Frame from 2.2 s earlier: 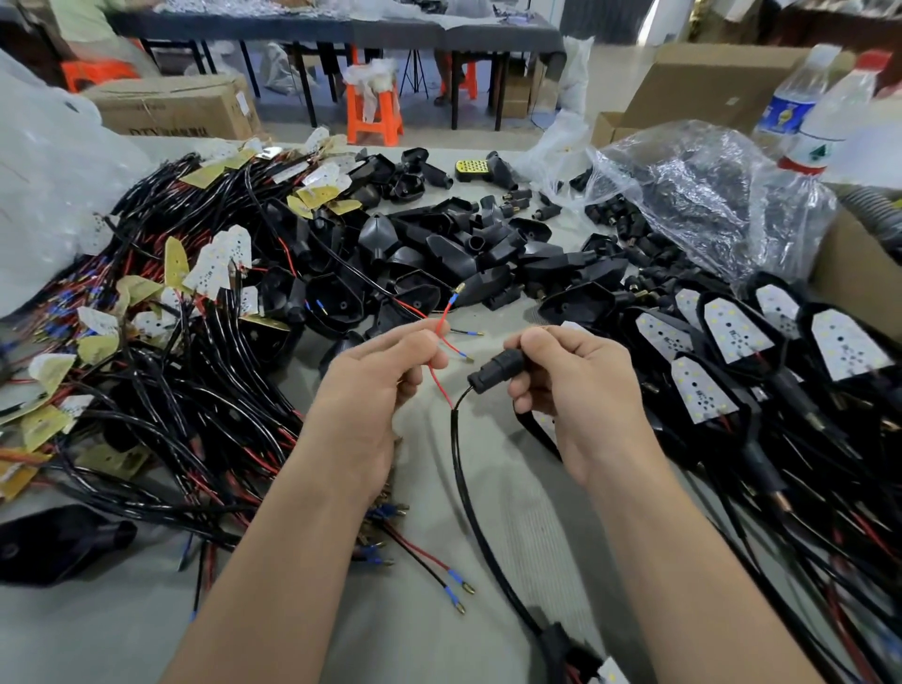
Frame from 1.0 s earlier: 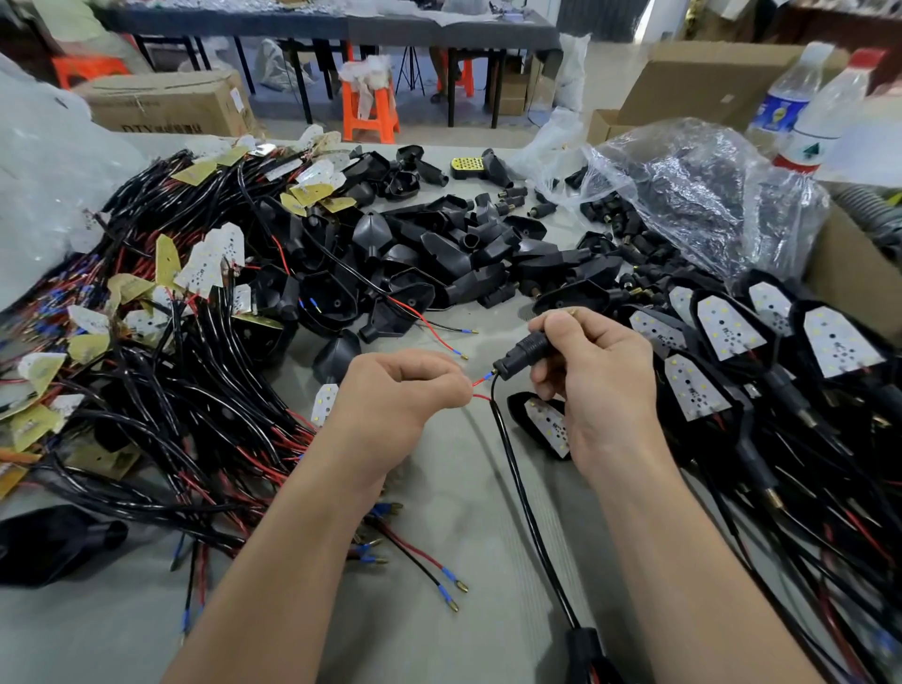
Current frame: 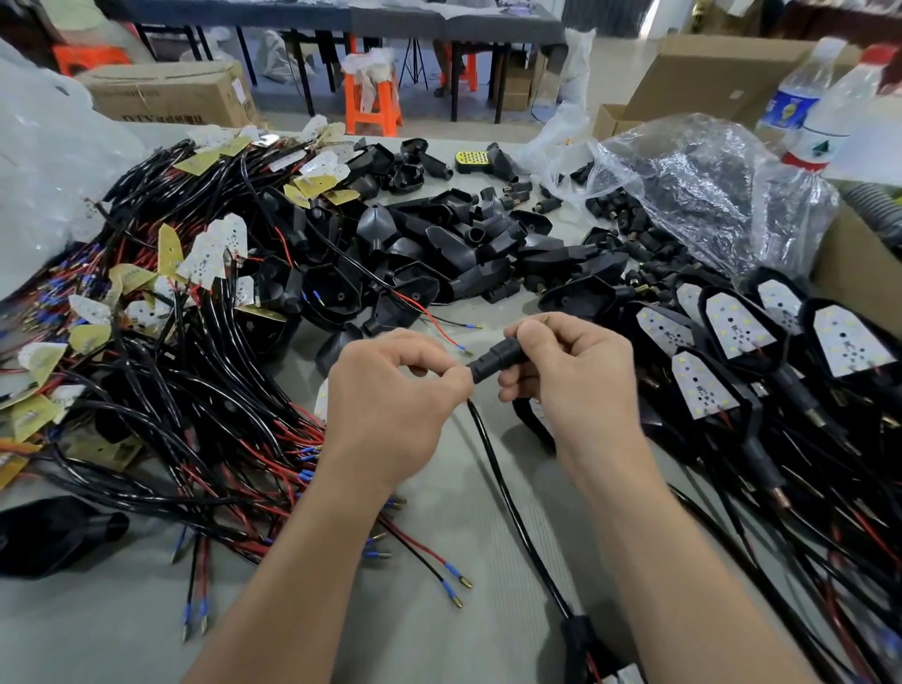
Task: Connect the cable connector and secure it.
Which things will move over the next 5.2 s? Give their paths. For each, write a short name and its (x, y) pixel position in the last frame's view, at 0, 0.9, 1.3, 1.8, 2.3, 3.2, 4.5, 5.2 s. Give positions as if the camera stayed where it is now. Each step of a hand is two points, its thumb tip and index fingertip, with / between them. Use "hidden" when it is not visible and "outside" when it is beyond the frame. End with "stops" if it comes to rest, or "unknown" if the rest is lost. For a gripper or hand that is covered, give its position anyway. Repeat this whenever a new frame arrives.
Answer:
black housing with LED board and cable: (599, 666) (591, 662) (599, 666) (594, 665) (593, 671) (573, 654) (416, 552) (449, 471)
black connector stem with brass tip: (498, 358) (517, 340) (517, 345) (514, 339) (498, 343) (500, 340) (503, 356) (511, 381)
left hand: (462, 373)/(463, 374) (459, 338)/(460, 338) (468, 353)/(473, 343) (464, 344)/(463, 347) (463, 350)/(467, 359) (483, 370)/(477, 335) (499, 373)/(510, 408) (500, 395)/(514, 419)
right hand: (528, 326)/(506, 339) (550, 314)/(529, 322) (549, 318)/(529, 326) (547, 313)/(526, 319) (530, 316)/(527, 319) (519, 318)/(503, 320) (663, 274)/(619, 282) (608, 285)/(589, 296)

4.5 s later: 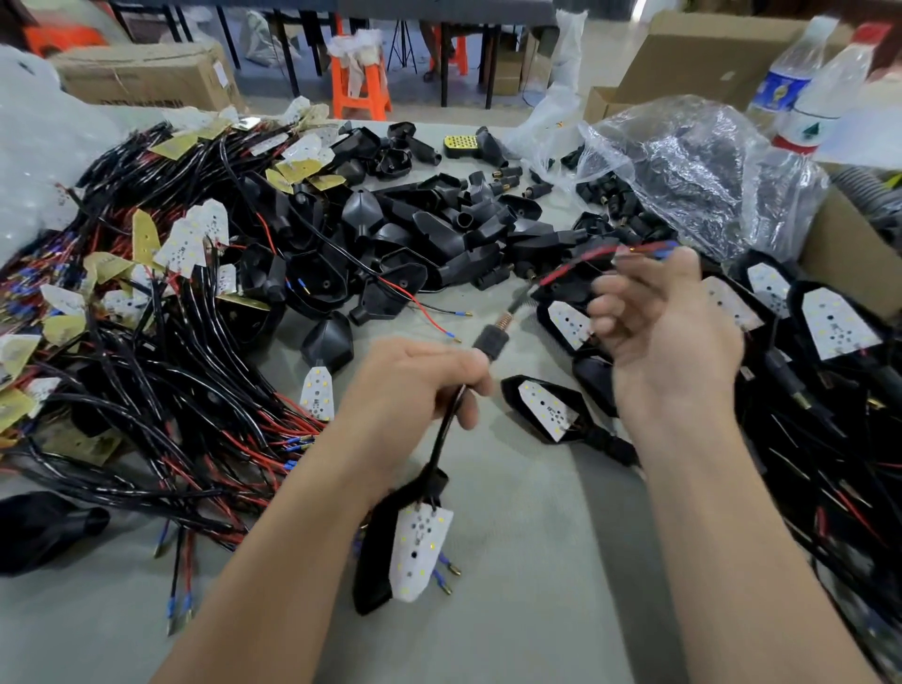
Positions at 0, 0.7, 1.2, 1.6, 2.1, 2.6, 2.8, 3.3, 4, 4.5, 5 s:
black housing with LED board and cable: (403, 543) (435, 461) (458, 359) (450, 357) (446, 356) (442, 371) (443, 369) (447, 377) (465, 355) (414, 330) (640, 256)
black connector stem with brass tip: (489, 344) (499, 369) (539, 314) (532, 315) (528, 327) (531, 322) (528, 326) (518, 353) (538, 335) (489, 302) (732, 268)
left hand: (485, 361)/(497, 396) (487, 384)/(502, 408) (467, 402)/(490, 347) (451, 376)/(485, 352) (488, 370)/(500, 346) (466, 354)/(478, 376) (472, 355)/(480, 360) (469, 364)/(474, 379) (457, 361)/(471, 332) (409, 318)/(421, 328) (383, 283)/(475, 328)
right hand: (652, 259)/(608, 267) (597, 271)/(577, 281) (560, 300)/(558, 290) (535, 321)/(546, 294) (526, 308)/(544, 308) (524, 338)/(544, 296) (523, 350)/(539, 308) (523, 388)/(540, 354) (537, 373)/(550, 327) (517, 300)/(533, 291) (733, 288)/(719, 275)

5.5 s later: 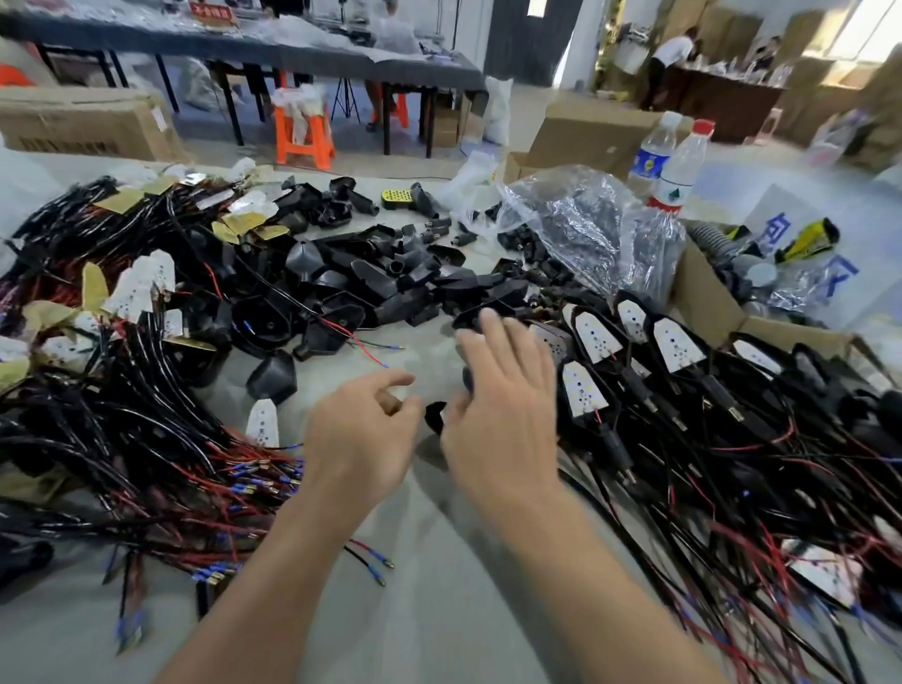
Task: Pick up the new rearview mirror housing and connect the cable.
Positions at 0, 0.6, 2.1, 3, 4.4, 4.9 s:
black housing with LED board and cable: (508, 336) (475, 390) stops
black mirror housing shell: (331, 327) (331, 327) (274, 318) (292, 322) (340, 360) (328, 352)
black cable with LED board: (289, 300) (289, 300) (380, 342) (359, 354) (439, 218) (488, 226)
left hand: (409, 397)/(413, 375) (247, 362)/(219, 325) (260, 310)/(307, 307) (301, 330)/(319, 301) (321, 361)/(374, 352) (310, 349)/(361, 346)
right hand: (463, 398)/(463, 338) (312, 382)/(338, 318) (476, 289)/(441, 280) (368, 326)/(362, 372) (420, 219)/(418, 215) (451, 261)/(451, 241)

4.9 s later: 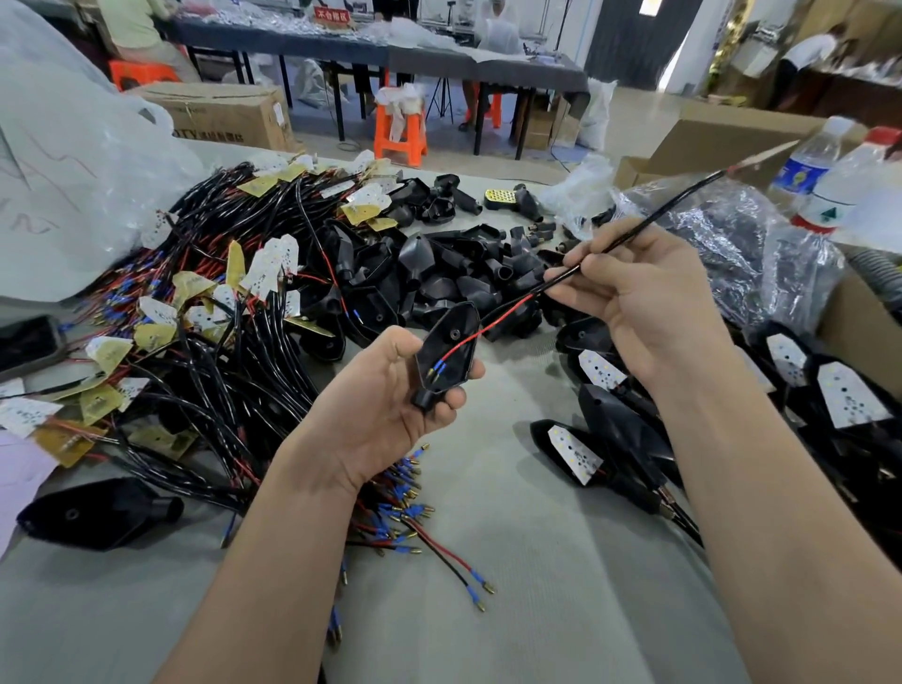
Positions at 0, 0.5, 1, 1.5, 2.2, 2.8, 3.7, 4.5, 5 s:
black mirror housing shell: (445, 354) (455, 355) (461, 349) (467, 363) (579, 314) (506, 380) (504, 344) (581, 360) (508, 377)
black cable with LED board: (627, 236) (624, 235) (579, 256) (508, 323) (506, 382) (501, 518) (476, 517) (413, 311) (409, 318)
left hand: (426, 348)/(475, 351) (446, 338)/(474, 353) (443, 333)/(479, 348) (449, 339)/(490, 349) (486, 404)/(511, 436) (491, 382)/(513, 367) (503, 393)/(521, 370) (388, 316)/(367, 312) (405, 323)/(432, 337)
right hand: (583, 271)/(592, 249) (577, 276)/(582, 252) (545, 300)/(541, 282) (472, 370)/(461, 359) (564, 288)/(578, 304) (487, 365)/(489, 366) (510, 360)/(535, 325) (564, 372)/(608, 353) (500, 399)/(512, 382)

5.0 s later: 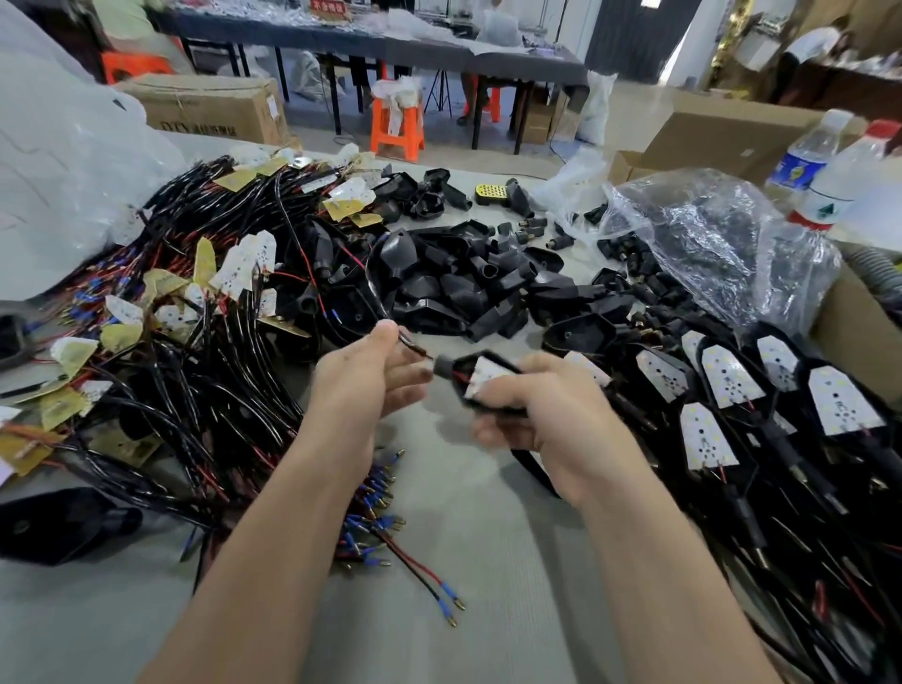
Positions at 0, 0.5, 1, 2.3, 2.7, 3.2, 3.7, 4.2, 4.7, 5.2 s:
black mirror housing shell: (485, 381) (392, 534) (433, 624) (486, 674) (481, 676) (479, 678) outside outside (472, 675) (474, 677)
black cable with LED board: (383, 319) (462, 363) (547, 428) (426, 517) (425, 533) (434, 534) (419, 548) (422, 548) (410, 543) (434, 541)
black connector stem with brass tip: hidden hidden hidden hidden hidden hidden (533, 350) (528, 355) (508, 369) (505, 367)
left hand: (381, 324)/(410, 338) (445, 365)/(464, 393) (513, 478)/(512, 509) (426, 356)/(444, 351) (454, 378)/(470, 371) (455, 389)/(463, 373) (456, 386)/(478, 375) (470, 390)/(490, 384) (449, 386)/(464, 381) (482, 385)/(466, 348)
right hand: (477, 404)/(489, 386) (499, 340)/(475, 363) (615, 326)/(592, 329) (537, 323)/(530, 340) (655, 323)/(659, 326) (640, 281)/(627, 290) (552, 362)/(539, 338) (548, 354)/(543, 339) (527, 364)/(511, 345) (527, 365)/(518, 347)

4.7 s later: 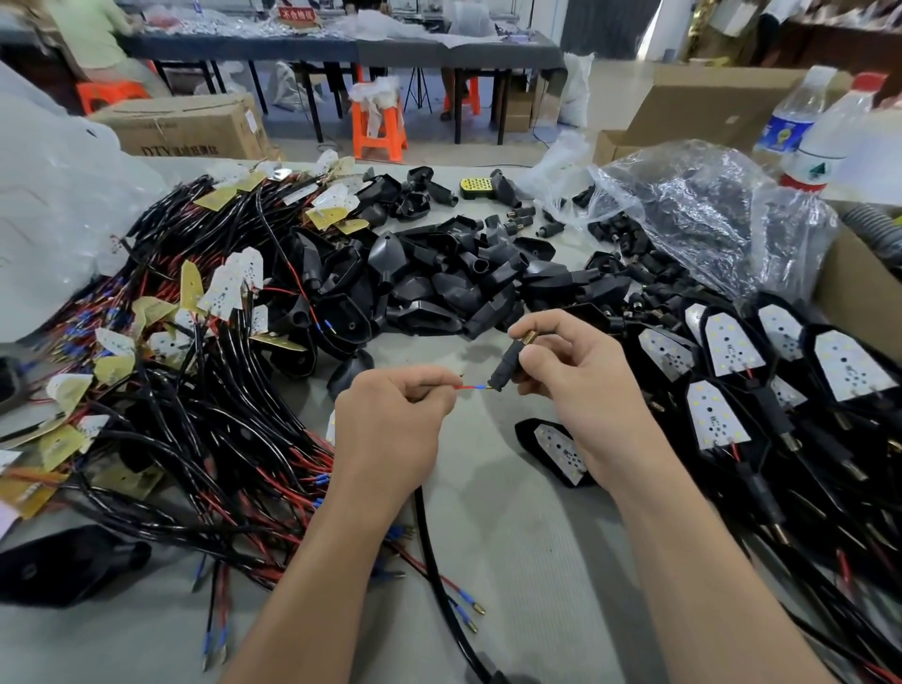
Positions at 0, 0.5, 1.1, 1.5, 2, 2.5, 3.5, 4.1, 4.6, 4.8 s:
black mirror housing shell: (499, 678) (501, 681) (504, 683) outside outside outside outside outside outside outside
black cable with LED board: (424, 550) (448, 545) (458, 546) (448, 544) (466, 538) (475, 548) (444, 538) (451, 542) (470, 530) (456, 530)
black connector stem with brass tip: (507, 364) (505, 362) (486, 376) (497, 393) (437, 374) (449, 385) (427, 373) (430, 379) (428, 367) (422, 371)
left hand: (450, 387)/(465, 380) (483, 383)/(463, 347) (492, 402)/(479, 363) (501, 415)/(505, 379) (444, 385)/(435, 361) (430, 352)/(457, 354) (398, 349)/(430, 358) (406, 344)/(436, 356) (397, 344)/(425, 353) (394, 344)/(419, 353)
right hand: (526, 357)/(508, 340) (526, 358)/(515, 341) (497, 372)/(492, 361) (522, 341)/(506, 347) (493, 370)/(488, 400) (482, 386)/(520, 300) (467, 416)/(522, 447) (466, 415)/(515, 450) (497, 362)/(488, 381) (481, 380)/(478, 395)

